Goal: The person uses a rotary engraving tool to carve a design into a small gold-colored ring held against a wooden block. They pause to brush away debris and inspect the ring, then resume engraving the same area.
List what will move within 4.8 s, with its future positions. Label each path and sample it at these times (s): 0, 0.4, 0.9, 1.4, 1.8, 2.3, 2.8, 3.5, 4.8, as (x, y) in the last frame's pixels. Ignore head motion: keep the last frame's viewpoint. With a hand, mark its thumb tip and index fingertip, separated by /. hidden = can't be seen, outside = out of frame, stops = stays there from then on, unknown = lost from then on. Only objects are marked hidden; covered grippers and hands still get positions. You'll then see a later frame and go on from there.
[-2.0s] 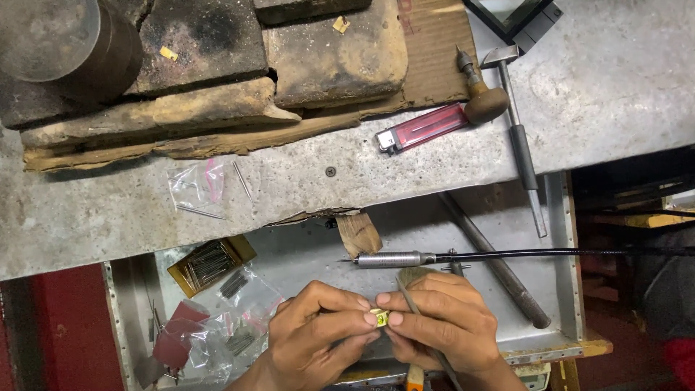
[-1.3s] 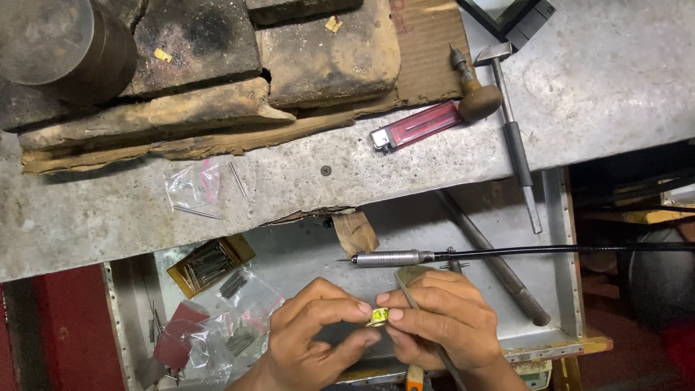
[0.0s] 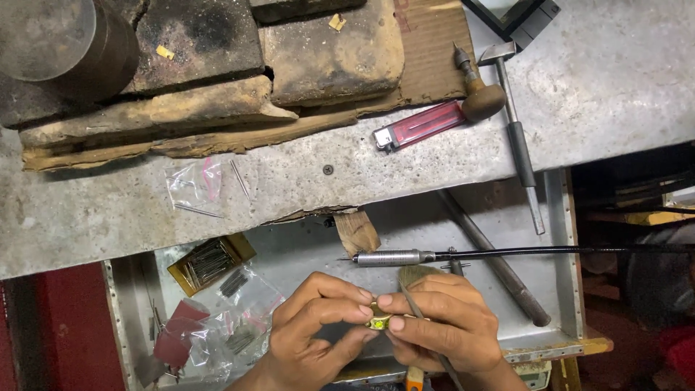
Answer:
small gold ring: (379, 320) (377, 321) (377, 321) (307, 277) (297, 291) (314, 322) (311, 331) (315, 297) (325, 242)
silver rotary engraving handpiece: (392, 257) (392, 257) (392, 257) (392, 257) (392, 257) (392, 257) (389, 259) (483, 313) (398, 279)
thin metal needle file: (429, 331) (427, 331) (426, 330) (420, 341) (417, 272) (415, 225) (430, 228) stops
left hand: (375, 327)/(365, 310) (377, 330)/(366, 312) (377, 331)/(367, 313) (307, 287)/(308, 277) (292, 294)/(295, 277) (322, 338)/(317, 303) (322, 344)/(309, 315) (328, 310)/(310, 281) (327, 250)/(326, 226)
right hand: (391, 333)/(389, 320) (389, 333)/(388, 318) (390, 333)/(388, 317) (376, 323)/(368, 312) (400, 304)/(427, 317) (430, 234)/(443, 233) (393, 272)/(400, 244) (500, 312)/(482, 283) (364, 290)/(379, 248)

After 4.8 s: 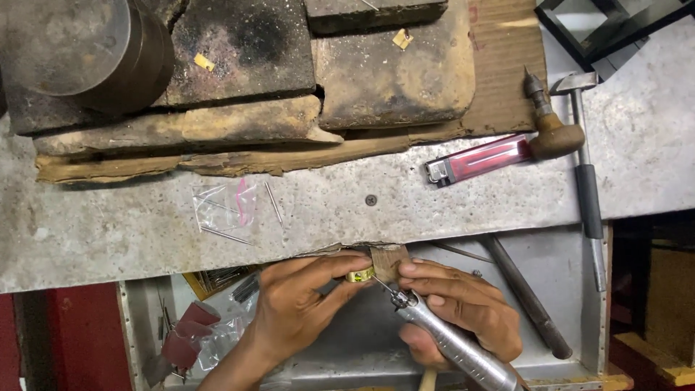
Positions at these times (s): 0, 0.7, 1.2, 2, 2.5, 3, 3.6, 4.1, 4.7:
silver rotary engraving handpiece: (456, 343) (443, 337) (444, 336) (447, 338) (450, 337) (454, 338) stops

